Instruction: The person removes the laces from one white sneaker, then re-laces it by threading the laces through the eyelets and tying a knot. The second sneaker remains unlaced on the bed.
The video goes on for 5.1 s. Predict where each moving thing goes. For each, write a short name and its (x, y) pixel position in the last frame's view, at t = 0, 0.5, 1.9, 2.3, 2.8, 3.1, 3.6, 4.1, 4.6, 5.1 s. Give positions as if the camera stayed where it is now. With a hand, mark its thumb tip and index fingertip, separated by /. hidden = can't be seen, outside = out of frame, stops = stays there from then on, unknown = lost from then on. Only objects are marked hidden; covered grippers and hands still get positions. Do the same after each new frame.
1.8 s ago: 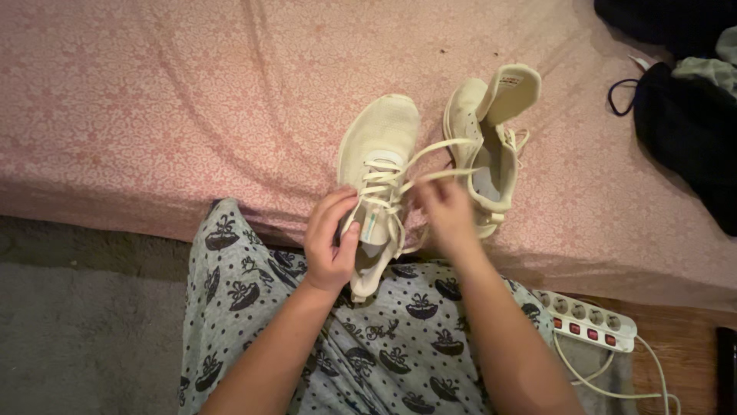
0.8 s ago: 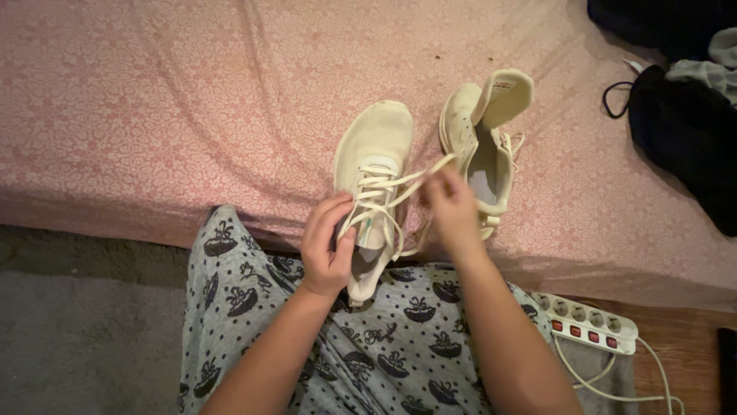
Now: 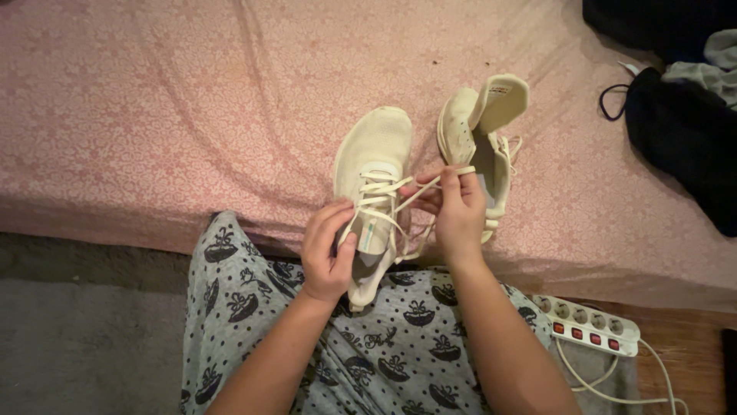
white shoelace: (389, 198) (387, 200) (378, 197) (399, 192) (370, 204) (402, 191) (378, 201) (407, 193) (381, 197) (404, 196)
left hand: (350, 233)/(351, 214) (349, 232)/(348, 212) (364, 237)/(362, 224) (362, 235)/(358, 224) (365, 239)/(361, 229) (358, 235)/(354, 225) (364, 238)/(362, 228) stops
right hand: (452, 170)/(435, 176) (440, 178)/(431, 187) (379, 202)/(381, 193) (439, 177)/(437, 164) (365, 215)/(369, 202) (449, 169)/(445, 165) (375, 212)/(377, 194) (485, 159)/(476, 160) (376, 208)/(377, 198) (472, 161)/(467, 159)

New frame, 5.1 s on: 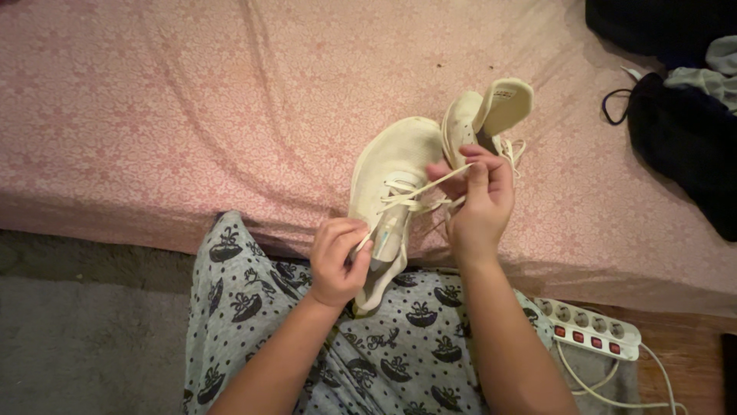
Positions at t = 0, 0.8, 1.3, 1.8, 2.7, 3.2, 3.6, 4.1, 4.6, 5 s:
white shoelace: (409, 198) (394, 195) (393, 195) (392, 195) (390, 200) (386, 198) (391, 198) (407, 196) (402, 196) (398, 197)
left hand: (367, 240)/(365, 231) (369, 247)/(381, 225) (356, 237)/(364, 212) (355, 238)/(362, 211) (356, 240)/(363, 217) (351, 237)/(358, 212) (350, 237)/(357, 212) (361, 240)/(368, 216) (356, 240)/(361, 215) (351, 238)/(357, 214)
right hand: (477, 164)/(472, 163) (398, 192)/(402, 186) (404, 208)/(410, 196) (400, 206)/(407, 198) (404, 204)/(407, 197) (394, 213)/(408, 206) (405, 203)/(407, 199) (433, 185)/(433, 181) (438, 180)/(435, 181) (434, 184)/(425, 186)

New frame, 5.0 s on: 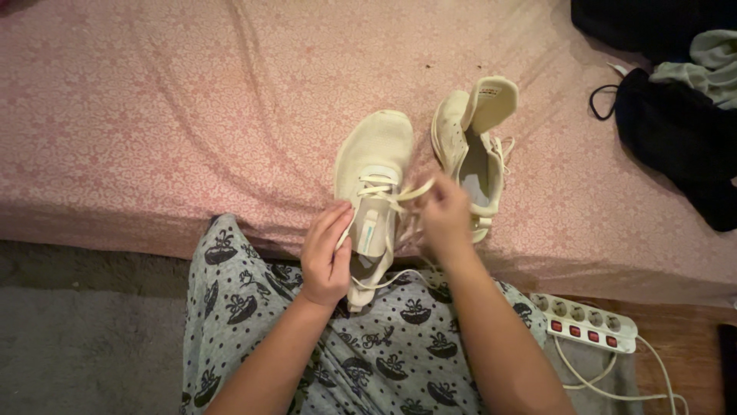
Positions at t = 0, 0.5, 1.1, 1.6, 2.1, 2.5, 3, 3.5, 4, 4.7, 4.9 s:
white shoelace: (390, 196) (392, 201) (393, 201) (387, 203) (383, 206) (387, 207) (384, 205) (383, 210) (391, 209) (382, 207) (381, 205)
right hand: (425, 182)/(416, 184) (423, 181)/(413, 187) (430, 176)/(422, 184) (417, 187)/(413, 189) (386, 208)/(394, 194) (421, 189)/(428, 186) (436, 186)/(433, 182) (399, 203)/(399, 206) (441, 170)/(436, 178) (408, 202)/(408, 195) (403, 212)/(402, 201)

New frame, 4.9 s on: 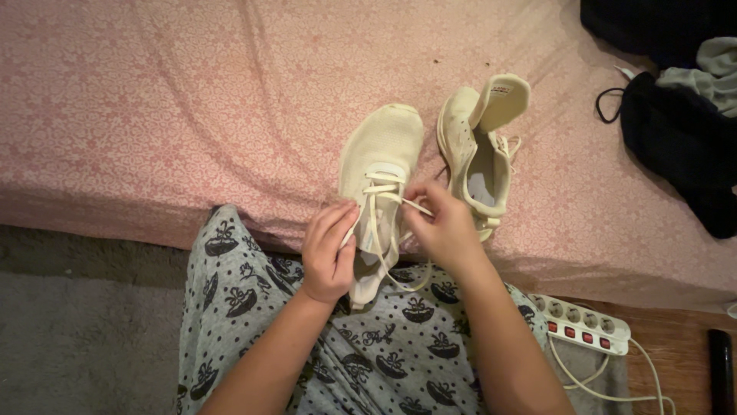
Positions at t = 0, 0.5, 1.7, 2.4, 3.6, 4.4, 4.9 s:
cream-white sneaker: (377, 201) (381, 202) (387, 202) (389, 202) (389, 201) (392, 203) (377, 195)
white shoelace: (385, 202) (387, 204) (401, 200) (406, 200) (407, 194) (405, 201) (385, 211)
left hand: (349, 234)/(354, 211) (360, 237)/(366, 213) (365, 239)/(375, 213) (365, 241)/(378, 216) (365, 238)/(378, 214) (362, 238)/(373, 217) (365, 235)/(376, 211)
right hand: (407, 210)/(407, 198) (393, 208)/(397, 186) (431, 172)/(425, 164) (436, 168)/(434, 162) (452, 176)/(492, 142) (474, 161)/(471, 157) (389, 195)/(389, 171)

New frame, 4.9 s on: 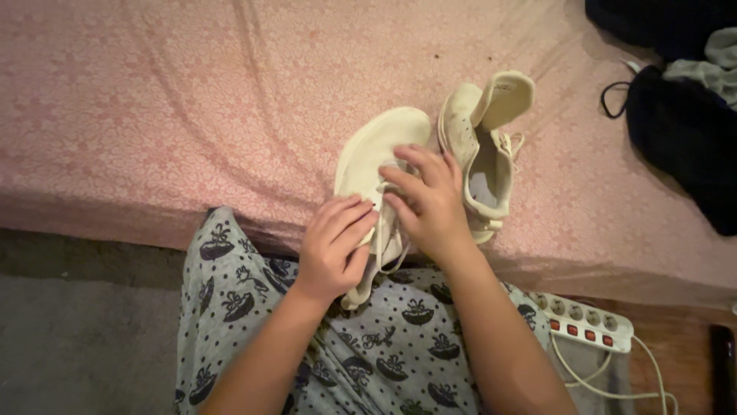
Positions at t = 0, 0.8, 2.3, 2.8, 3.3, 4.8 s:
cream-white sneaker: (375, 197) (376, 205) (391, 204) (388, 204) (368, 208) (365, 211)
white shoelace: (383, 213) (388, 212) (420, 204) (422, 196) (384, 208) (379, 201)
left hand: (363, 238)/(374, 214) (365, 250)/(375, 225) (398, 257)/(408, 233) (389, 255)/(400, 232) (343, 240)/(352, 208) (338, 233)/(350, 211)
right hand: (387, 196)/(387, 172) (387, 202)/(390, 179) (419, 213)/(427, 206) (421, 217)/(420, 210) (404, 209)/(408, 199) (403, 173)/(405, 166)

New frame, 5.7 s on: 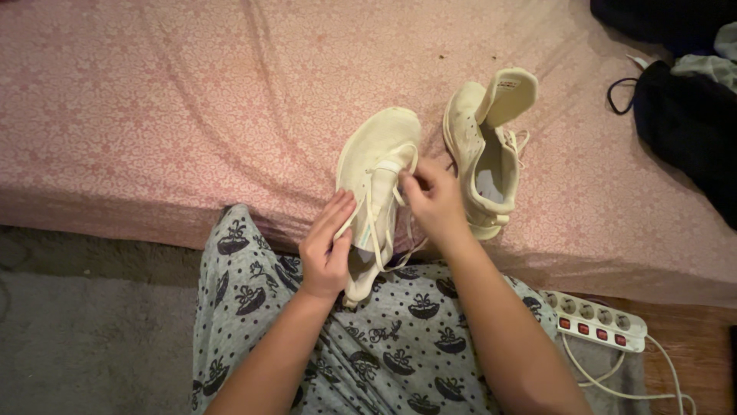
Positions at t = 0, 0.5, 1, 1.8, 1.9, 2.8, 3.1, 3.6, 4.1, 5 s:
white shoelace: (389, 190) (395, 191) (397, 184) (393, 180) (396, 181) (398, 183) (391, 179) (394, 183) (397, 182) (403, 183)
right hand: (405, 177)/(406, 175) (415, 165)/(414, 171) (425, 158)/(417, 164) (400, 171)/(397, 180) (416, 159)/(411, 166) (439, 150)/(435, 163) (405, 172)/(404, 183) (416, 163)/(406, 167) (420, 163)/(425, 161) (412, 194)/(435, 205)

